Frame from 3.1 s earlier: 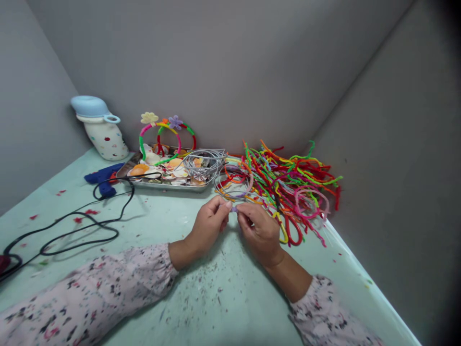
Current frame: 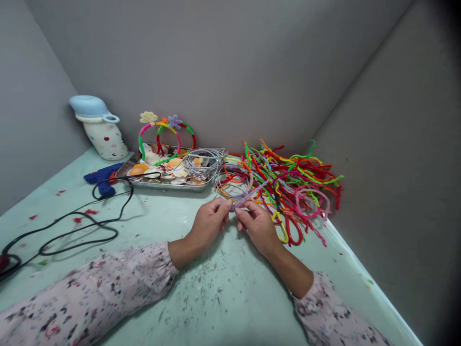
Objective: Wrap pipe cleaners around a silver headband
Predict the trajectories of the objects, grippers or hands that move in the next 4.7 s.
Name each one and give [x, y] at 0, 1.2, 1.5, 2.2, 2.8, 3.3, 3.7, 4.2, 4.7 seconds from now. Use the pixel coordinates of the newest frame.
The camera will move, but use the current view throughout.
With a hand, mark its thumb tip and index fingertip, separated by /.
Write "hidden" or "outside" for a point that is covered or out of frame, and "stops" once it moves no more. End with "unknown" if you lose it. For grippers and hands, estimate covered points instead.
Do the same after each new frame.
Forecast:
purple pipe cleaner: [243, 201] [244, 203] [243, 202] [245, 207] [246, 215] [245, 217] [246, 208] [245, 203] [247, 203]
right hand: [236, 208]/[235, 211] [235, 210]/[235, 208] [234, 211]/[236, 209] [234, 212]/[237, 211] [234, 212]/[238, 213] [235, 212]/[237, 213] [237, 209]/[238, 209] [240, 204]/[239, 206] [244, 203]/[240, 207]

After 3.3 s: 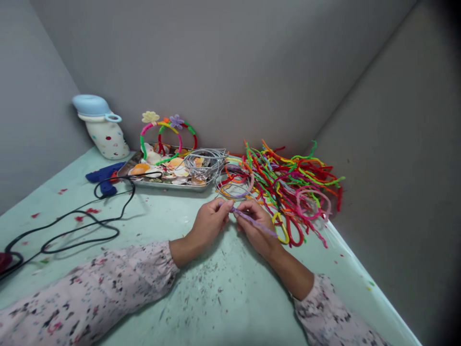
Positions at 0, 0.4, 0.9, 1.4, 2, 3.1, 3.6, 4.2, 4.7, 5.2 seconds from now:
purple pipe cleaner: [246, 217] [247, 209] [246, 204] [248, 203] [248, 207] [245, 216] [242, 218] [233, 206] [236, 215] [236, 215]
right hand: [235, 213]/[238, 213] [238, 209]/[239, 209] [241, 204]/[240, 206] [245, 203]/[241, 208] [243, 210]/[240, 212] [240, 212]/[238, 207] stops

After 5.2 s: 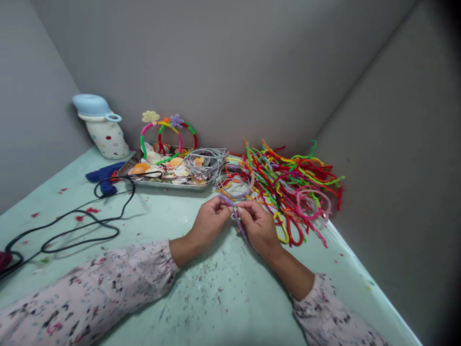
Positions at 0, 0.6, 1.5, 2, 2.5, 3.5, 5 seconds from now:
purple pipe cleaner: [236, 214] [237, 215] [236, 211] [234, 208] stops

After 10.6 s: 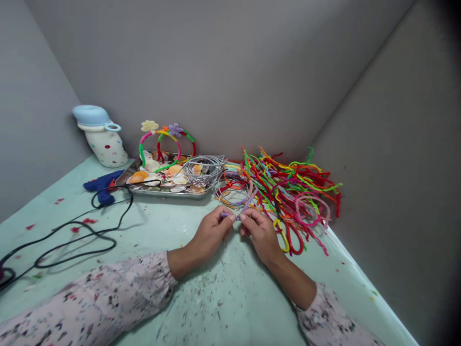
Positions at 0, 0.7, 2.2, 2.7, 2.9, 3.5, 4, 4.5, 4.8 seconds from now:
purple pipe cleaner: [242, 211] [242, 211] [242, 211] [243, 219] [243, 216] [243, 223] [243, 220] [243, 224] [245, 219]

